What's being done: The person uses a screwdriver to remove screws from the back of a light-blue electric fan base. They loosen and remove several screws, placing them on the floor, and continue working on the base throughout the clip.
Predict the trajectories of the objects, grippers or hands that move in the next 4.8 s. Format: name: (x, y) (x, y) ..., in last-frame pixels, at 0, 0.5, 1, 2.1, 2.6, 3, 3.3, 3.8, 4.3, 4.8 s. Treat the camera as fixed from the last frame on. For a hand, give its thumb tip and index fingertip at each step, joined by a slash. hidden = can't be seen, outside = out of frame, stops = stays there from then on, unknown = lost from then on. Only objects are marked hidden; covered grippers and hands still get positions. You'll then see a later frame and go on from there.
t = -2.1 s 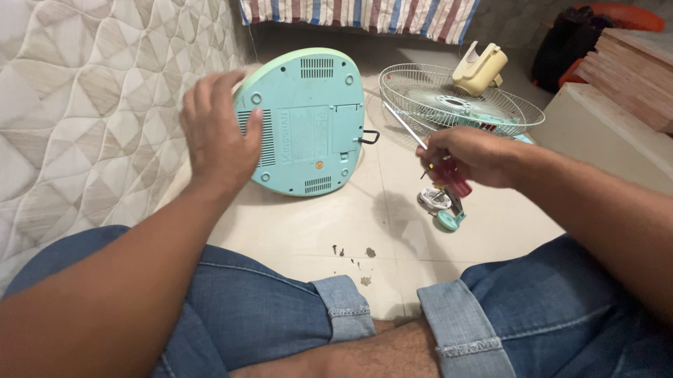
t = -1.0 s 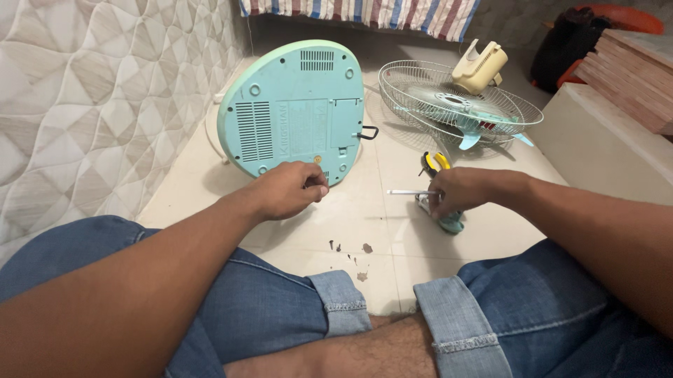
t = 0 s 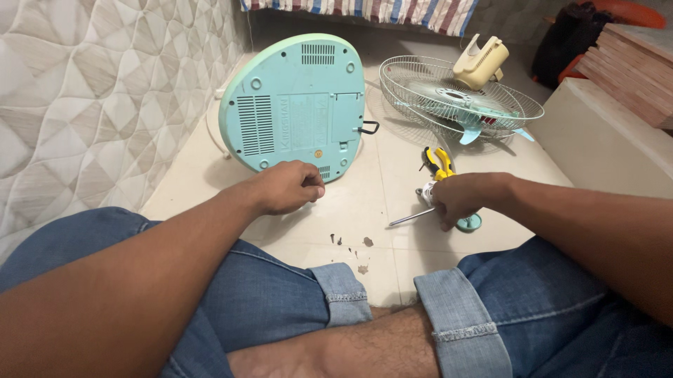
light-blue fan base: (293, 109) (293, 109) (293, 101) (262, 59) (276, 75) (303, 104) (313, 117) (320, 118) (321, 118) (324, 127)
red-handled screwdriver: (431, 211) (421, 168) (431, 146) (432, 142) (429, 143) (427, 143) (427, 142) (429, 141) (425, 129) (418, 108)
left hand: (319, 192)/(315, 194) (292, 179)/(281, 201) (272, 132)/(258, 147) (205, 85)/(235, 107) (252, 100)/(242, 114) (268, 110)/(241, 110) (280, 117)/(252, 103) (290, 147)/(270, 128) (294, 151)/(270, 142) (282, 143)/(259, 125)
right hand: (448, 231)/(450, 219) (401, 176)/(400, 181) (404, 139)/(406, 144) (402, 135)/(393, 134) (400, 139)/(391, 139) (400, 137)/(390, 140) (399, 137)/(390, 138) (399, 143)/(392, 141) (389, 136)/(388, 131) (377, 114)/(378, 111)

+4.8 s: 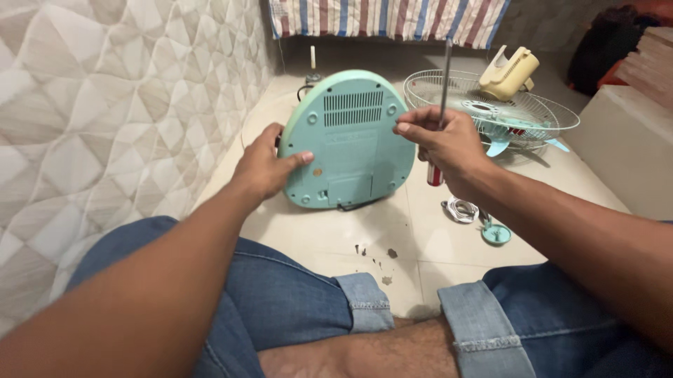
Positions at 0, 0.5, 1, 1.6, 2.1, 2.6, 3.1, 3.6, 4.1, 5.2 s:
red-handled screwdriver: (441, 121) (413, 89) (406, 75) (406, 76) (427, 165) (415, 149) (418, 143) (416, 138) (416, 127) (417, 138)
small dark screw: (396, 129) (372, 82) (372, 83) (372, 82) (376, 86) (376, 86) (376, 86) (381, 84) stops
left hand: (309, 156)/(288, 139) (304, 156)/(286, 139) (306, 155)/(288, 138) (305, 153)/(284, 136) (299, 127)/(282, 105) (337, 142)/(339, 152) (330, 147)/(334, 158) (334, 148)/(341, 160) (394, 113)/(410, 128) (410, 121)/(413, 147)
right hand: (400, 127)/(401, 124) (374, 88)/(375, 87) (374, 85)/(384, 85) (371, 86)/(376, 78) (419, 142)/(402, 139) (412, 135)/(396, 131) (415, 129)/(402, 128) (416, 119)/(402, 128) (429, 113)/(408, 126) (430, 124)/(410, 151)

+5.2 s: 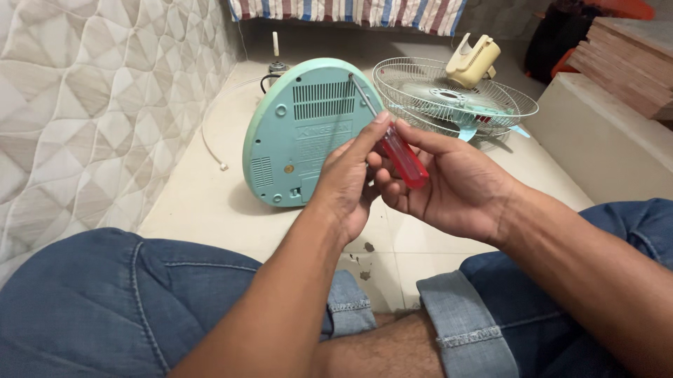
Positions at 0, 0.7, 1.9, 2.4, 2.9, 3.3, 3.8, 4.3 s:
red-handled screwdriver: (389, 134) (380, 128) (321, 101) (332, 116) (327, 116) (321, 115) (326, 117) (323, 134)
small dark screw: (351, 77) (348, 76) (318, 65) (314, 66) (313, 67) (312, 65) (314, 66) (309, 64)
left hand: (381, 116)/(385, 144) (365, 108)/(379, 129) (249, 89)/(281, 102) (322, 89)/(330, 115) (308, 100)/(346, 108) (314, 92)/(335, 117) (313, 95)/(350, 109) (323, 102)/(337, 129)
right hand: (402, 120)/(382, 148) (400, 113)/(370, 141) (337, 92)/(317, 109) (353, 108)/(324, 133) (345, 117)/(319, 127) (338, 114)/(318, 141) (342, 119)/(316, 131) (328, 133)/(317, 146)

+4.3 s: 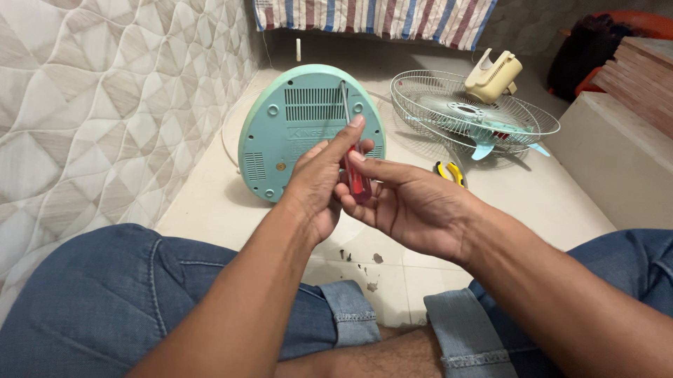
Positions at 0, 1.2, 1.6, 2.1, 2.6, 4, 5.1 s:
light-blue fan base: (311, 134) (311, 134) (311, 134) (311, 134) (311, 134) (342, 121) (342, 123)
red-handled screwdriver: (352, 150) (356, 131) (352, 147) (356, 134) (350, 131) (408, 95) (404, 104)
small dark screw: (343, 83) (347, 85) (342, 84) (345, 86) (344, 83) (372, 60) (369, 61)
left hand: (354, 119)/(365, 144) (341, 115)/(373, 133) (351, 116)/(356, 135) (338, 115)/(379, 127) (343, 105)/(357, 131) (359, 71)/(349, 55) (359, 73)/(347, 57)
right hand: (359, 150)/(346, 162) (373, 141)/(346, 148) (367, 141)/(345, 154) (375, 139)/(349, 149) (370, 137)/(347, 150) (406, 93)/(400, 90) (414, 93)/(396, 92)

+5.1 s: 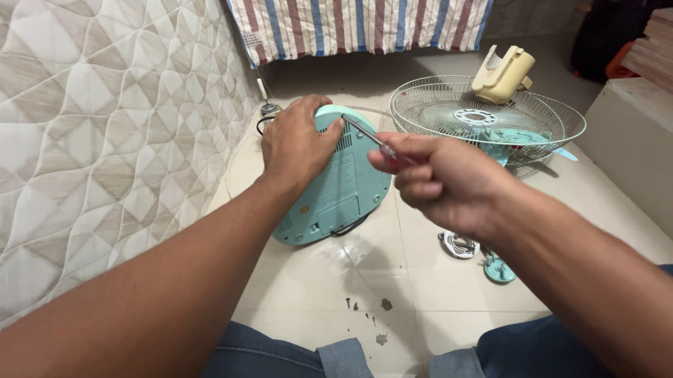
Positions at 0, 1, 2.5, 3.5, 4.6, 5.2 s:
right hand: (396, 143)/(379, 139) (391, 160)/(387, 138) (388, 159)/(384, 140) (403, 135)/(382, 140) (381, 152)/(373, 133) (390, 155)/(385, 141)

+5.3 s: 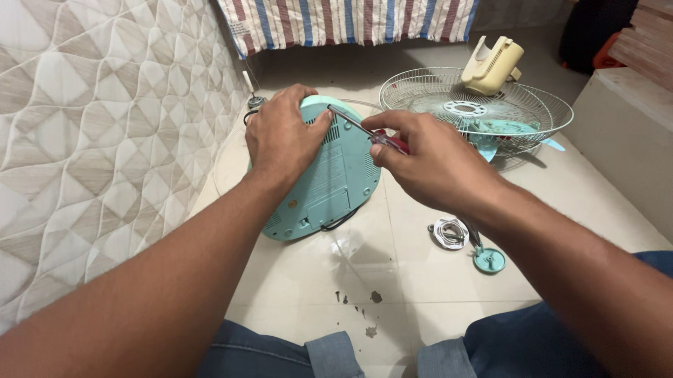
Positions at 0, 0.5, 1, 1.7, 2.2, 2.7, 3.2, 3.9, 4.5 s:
right hand: (376, 152)/(372, 131) (389, 131)/(372, 126) (376, 137)/(362, 130) (377, 141)/(361, 132) (369, 146)/(367, 130) (390, 122)/(373, 129) (372, 144)/(366, 130) (368, 148)/(365, 130) (382, 140)/(367, 135)

